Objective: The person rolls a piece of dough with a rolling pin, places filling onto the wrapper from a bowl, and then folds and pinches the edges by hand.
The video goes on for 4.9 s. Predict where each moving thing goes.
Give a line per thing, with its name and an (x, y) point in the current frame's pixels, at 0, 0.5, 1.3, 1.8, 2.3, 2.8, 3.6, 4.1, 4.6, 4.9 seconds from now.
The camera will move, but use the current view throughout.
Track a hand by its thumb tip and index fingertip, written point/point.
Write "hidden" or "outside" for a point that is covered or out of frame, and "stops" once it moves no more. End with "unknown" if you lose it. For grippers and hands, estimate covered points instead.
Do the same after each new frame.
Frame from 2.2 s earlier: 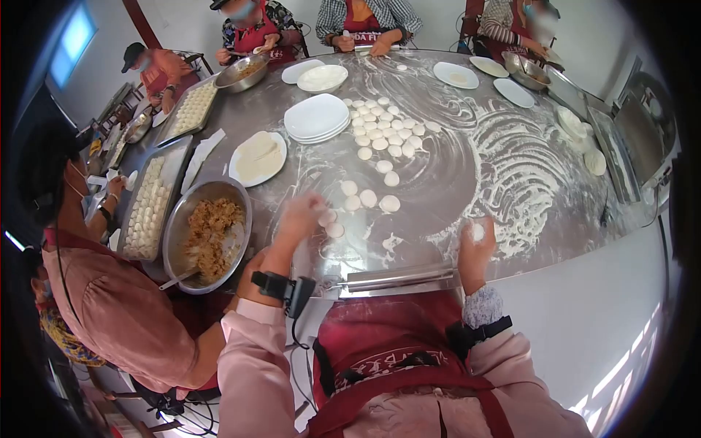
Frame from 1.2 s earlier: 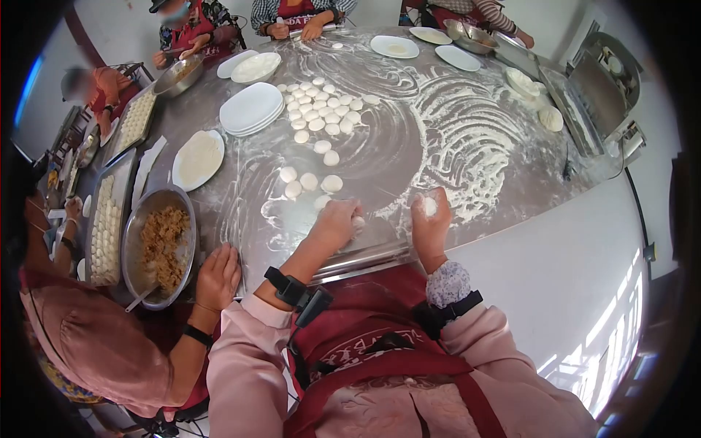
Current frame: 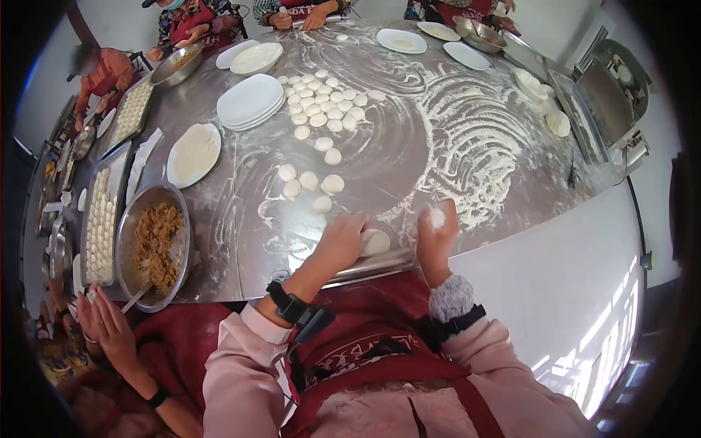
steel rolling pin with white handle: (380, 263) (379, 266) (379, 263) (389, 259) (350, 261) (379, 256) (363, 267) (374, 259) (386, 264) (400, 255)
left hand: (369, 230)/(364, 225) (368, 230)/(365, 226) (366, 243)/(364, 225) (365, 244)/(362, 224) (373, 242)/(370, 224) (376, 249)/(373, 228) (378, 244)/(373, 223) (381, 243)/(376, 224) (383, 244)/(379, 225) (366, 251)/(368, 234)
right hand: (418, 205)/(427, 205) (423, 210)/(430, 212) (437, 202)/(448, 192) (432, 202)/(451, 185) (427, 204)/(444, 187) (438, 201)/(450, 190) (431, 205)/(437, 192) (437, 201)/(451, 186) (438, 204)/(451, 190) (446, 195)/(460, 184)

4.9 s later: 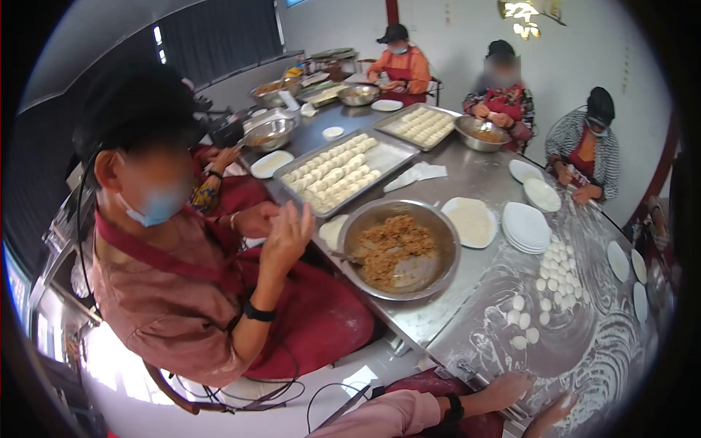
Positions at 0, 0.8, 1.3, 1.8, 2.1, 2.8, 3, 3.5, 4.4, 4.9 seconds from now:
steel rolling pin with white handle: (507, 410) (524, 399) (534, 403) (519, 403) (539, 384) (532, 394) (537, 385) (533, 390) (527, 385) (512, 392)
round white dough piece: hidden (500, 368) (517, 389) (517, 391) (521, 386) (525, 382) (511, 391) (515, 388) (506, 396) (522, 385)
left hand: (519, 390)/(528, 381) (518, 362)/(516, 356) (531, 383)/(531, 378) (532, 380)/(531, 377) (536, 375)/(536, 373) (534, 377)/(537, 376) (538, 374)/(540, 372) (537, 374)/(537, 371) (533, 379)/(535, 374) (528, 383)/(530, 379)
right hand: (567, 393)/(576, 393) (568, 385)/(569, 389) (572, 387)/(572, 392) (564, 385)/(565, 389) (572, 366)/(573, 372) (570, 371)/(572, 376) (573, 362)/(575, 367) (571, 367)/(574, 372) (570, 363)/(575, 365) (566, 381)/(567, 385)

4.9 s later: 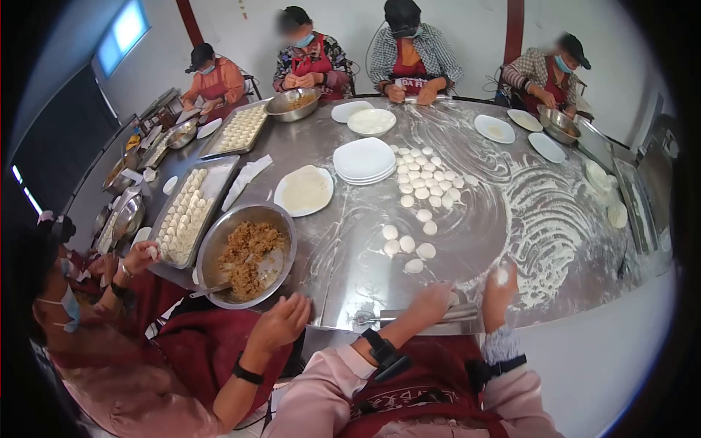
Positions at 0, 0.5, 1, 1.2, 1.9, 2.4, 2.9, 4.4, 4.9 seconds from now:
steel rolling pin with white handle: (438, 314) (437, 322) (439, 323) (447, 327) (455, 301) (452, 293) (453, 294) (442, 322) (441, 307)
round white dough piece: (452, 298) (316, 195) stops
round white dough piece: (413, 266) (413, 266) (417, 282) (444, 299) (449, 304) (452, 307) (454, 307) (447, 286) (459, 292)
left hand: (450, 297)/(451, 291) (358, 234)/(354, 221) (420, 283)/(424, 273) (445, 295)/(447, 288) (456, 289)/(452, 285) (455, 286)/(453, 284) (457, 285)/(455, 282) (452, 277)/(452, 277) (467, 285)/(465, 281)
right hand: (493, 272)/(498, 274) (495, 277)/(500, 280) (497, 278)/(502, 279) (498, 285)/(504, 285) (486, 254)/(493, 256) (483, 247)/(490, 249) (485, 248)/(492, 251) (496, 276)/(502, 274) (476, 292)/(476, 287)

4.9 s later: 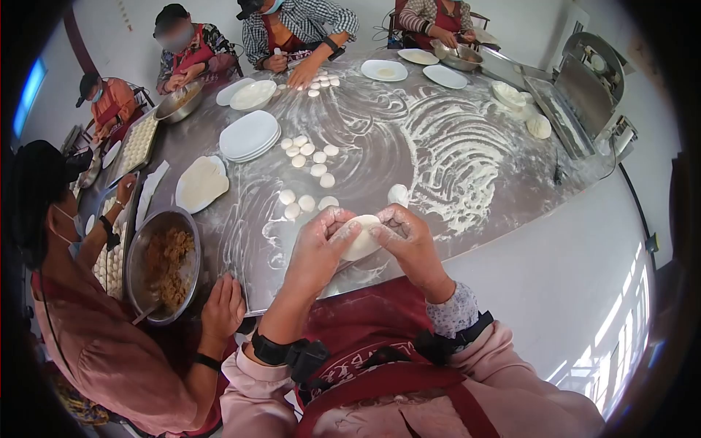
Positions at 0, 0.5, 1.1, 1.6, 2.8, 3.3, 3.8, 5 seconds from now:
round white dough piece: (361, 237) (366, 235) (366, 246) (367, 244) (356, 217) (360, 221) (349, 238) (351, 254)
left hand: (359, 226)/(358, 222) (355, 234)/(348, 225) (353, 235)/(351, 231) (335, 229)/(334, 226) (346, 212)/(345, 205) (356, 212)/(356, 208) (340, 229)/(338, 228) (339, 245)/(342, 237)
right hand: (374, 231)/(375, 226) (379, 229)/(370, 226) (373, 238)/(367, 234) (380, 229)/(372, 231) (425, 250)/(425, 259) (440, 252)/(439, 267) (433, 257)/(431, 269) (355, 239)/(357, 241)

